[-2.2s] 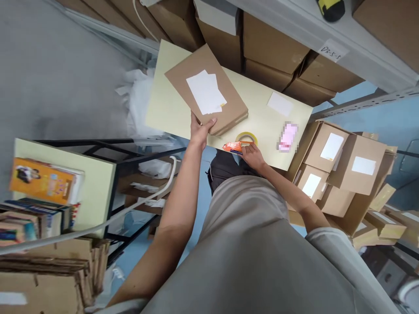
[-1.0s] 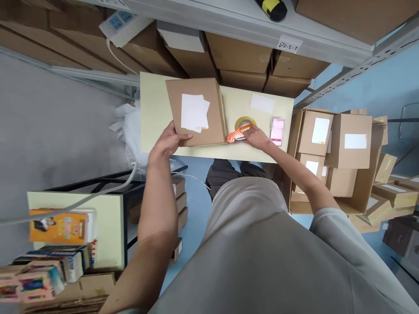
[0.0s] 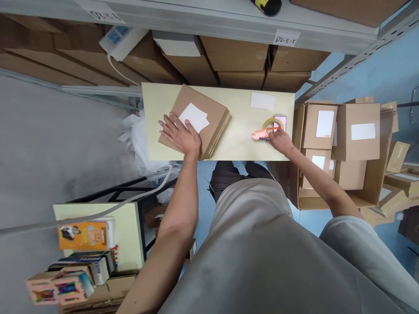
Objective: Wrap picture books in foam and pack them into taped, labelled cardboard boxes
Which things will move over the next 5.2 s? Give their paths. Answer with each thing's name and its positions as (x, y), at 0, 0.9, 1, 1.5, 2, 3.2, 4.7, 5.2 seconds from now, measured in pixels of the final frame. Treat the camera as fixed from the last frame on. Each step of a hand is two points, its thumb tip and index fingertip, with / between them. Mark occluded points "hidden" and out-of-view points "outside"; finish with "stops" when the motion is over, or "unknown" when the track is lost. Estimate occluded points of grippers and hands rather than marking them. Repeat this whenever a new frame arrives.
brown cardboard box: (195, 122) (190, 130) (188, 133) (183, 128) (189, 129) (194, 131) (195, 130) (191, 130)
orange tape dispenser: (268, 130) (243, 122) (239, 132) (223, 155) (251, 129) (244, 130) (252, 125) (252, 126)
left hand: (189, 120)/(172, 111) (190, 123)/(174, 109) (194, 122)/(178, 108) (219, 128)/(200, 108) (223, 134)/(206, 112) (226, 144)/(218, 126) (224, 143)/(214, 125) (222, 144)/(212, 126)
right hand: (264, 141)/(266, 136) (245, 130)/(244, 126) (243, 138)/(238, 135) (228, 161)/(224, 158) (252, 137)/(253, 131) (246, 138)/(246, 134) (244, 133)/(246, 123) (217, 159)/(218, 147)

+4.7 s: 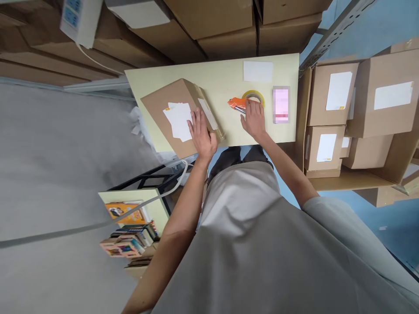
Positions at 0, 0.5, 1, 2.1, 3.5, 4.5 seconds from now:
brown cardboard box: (182, 118) (180, 117) (177, 118) (160, 116) (171, 108) (167, 106)
orange tape dispenser: (247, 104) (247, 105) (247, 105) (247, 105) (247, 105) (216, 88)
left hand: (217, 129)/(203, 109) (215, 130)/(201, 111) (218, 132)/(208, 113) (142, 111)/(142, 113) (165, 138)/(151, 118) (206, 102)/(208, 98)
right hand: (238, 114)/(241, 102) (214, 145)/(215, 132) (214, 151)/(212, 130) (189, 115)/(205, 111) (207, 135)/(213, 122) (210, 102)/(217, 88)

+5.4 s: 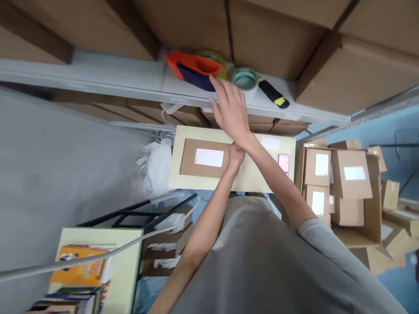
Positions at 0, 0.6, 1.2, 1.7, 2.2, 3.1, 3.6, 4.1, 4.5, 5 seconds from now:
orange tape dispenser: (196, 69) (209, 79) stops
white adhesive label: (270, 142) (270, 142) (269, 143) (267, 140) (257, 139) (254, 142) (244, 150) (233, 167) (216, 189) (155, 200)
left hand: (246, 143)/(245, 141) (261, 151)/(258, 143) (260, 148)/(257, 142) (258, 141)/(257, 142) (254, 134)/(250, 141) unknown
right hand: (212, 100)/(208, 82) (276, 146)/(277, 146) (274, 145)/(275, 146) (270, 140)/(266, 142) (261, 134)/(259, 145) (260, 137)/(259, 144) (258, 135)/(259, 145) (248, 176)/(250, 178) (229, 202)/(232, 204) (182, 192)/(190, 196)

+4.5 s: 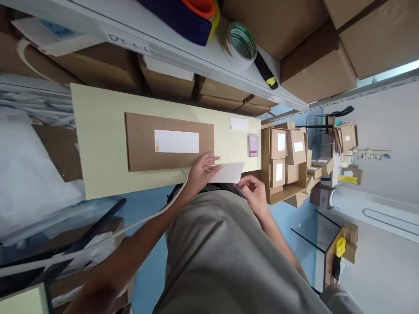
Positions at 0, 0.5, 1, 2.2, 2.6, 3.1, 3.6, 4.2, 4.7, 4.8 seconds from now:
white adhesive label: (226, 173) (195, 191) (169, 198) (162, 198) (163, 174) (102, 145) (154, 160) (194, 172) (194, 166) (189, 166)
label backing paper: hidden hidden hidden hidden (142, 170) outside hidden hidden hidden hidden
left hand: (223, 164)/(217, 155) (194, 184)/(204, 176) (160, 188)/(180, 183) (158, 183)/(168, 184) (122, 166)/(129, 173) outside outside (178, 181)/(176, 171) (175, 167)/(165, 157) (171, 166)/(161, 157)
right hand: (237, 184)/(237, 185) (193, 183)/(198, 186) (159, 190)/(168, 192) (157, 190)/(165, 193) (176, 179)/(182, 181) (105, 144)/(132, 151) unknown

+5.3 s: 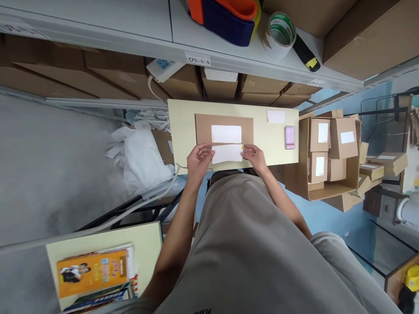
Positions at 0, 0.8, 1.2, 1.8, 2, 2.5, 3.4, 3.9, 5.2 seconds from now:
white adhesive label: (227, 154) (226, 132) stops
left hand: (214, 151)/(209, 146) (214, 128)/(208, 124) (214, 131)/(208, 124) stops
right hand: (239, 153)/(244, 147) (237, 131)/(245, 129) (238, 133)/(245, 130) (237, 133)/(245, 131) (238, 133)/(244, 131) (237, 132)/(245, 131) (238, 132)/(245, 132) (238, 133)/(245, 132) (223, 141)/(227, 127)

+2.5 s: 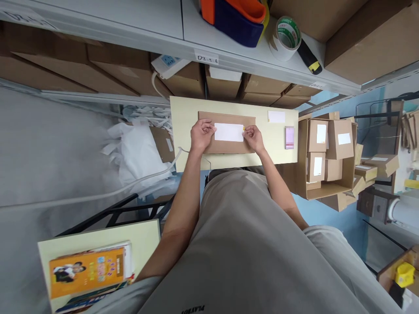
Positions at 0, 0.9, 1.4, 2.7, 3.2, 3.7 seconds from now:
left hand: (215, 129)/(211, 121) (215, 129)/(212, 123) (216, 129)/(211, 122) (216, 130)/(212, 119) (215, 129)/(210, 120) (225, 135)/(217, 122)
right hand: (239, 131)/(247, 130) (240, 131)/(247, 131) (240, 131)/(247, 131) (225, 140)/(229, 125) (215, 143)/(211, 127) (238, 148)/(242, 135)

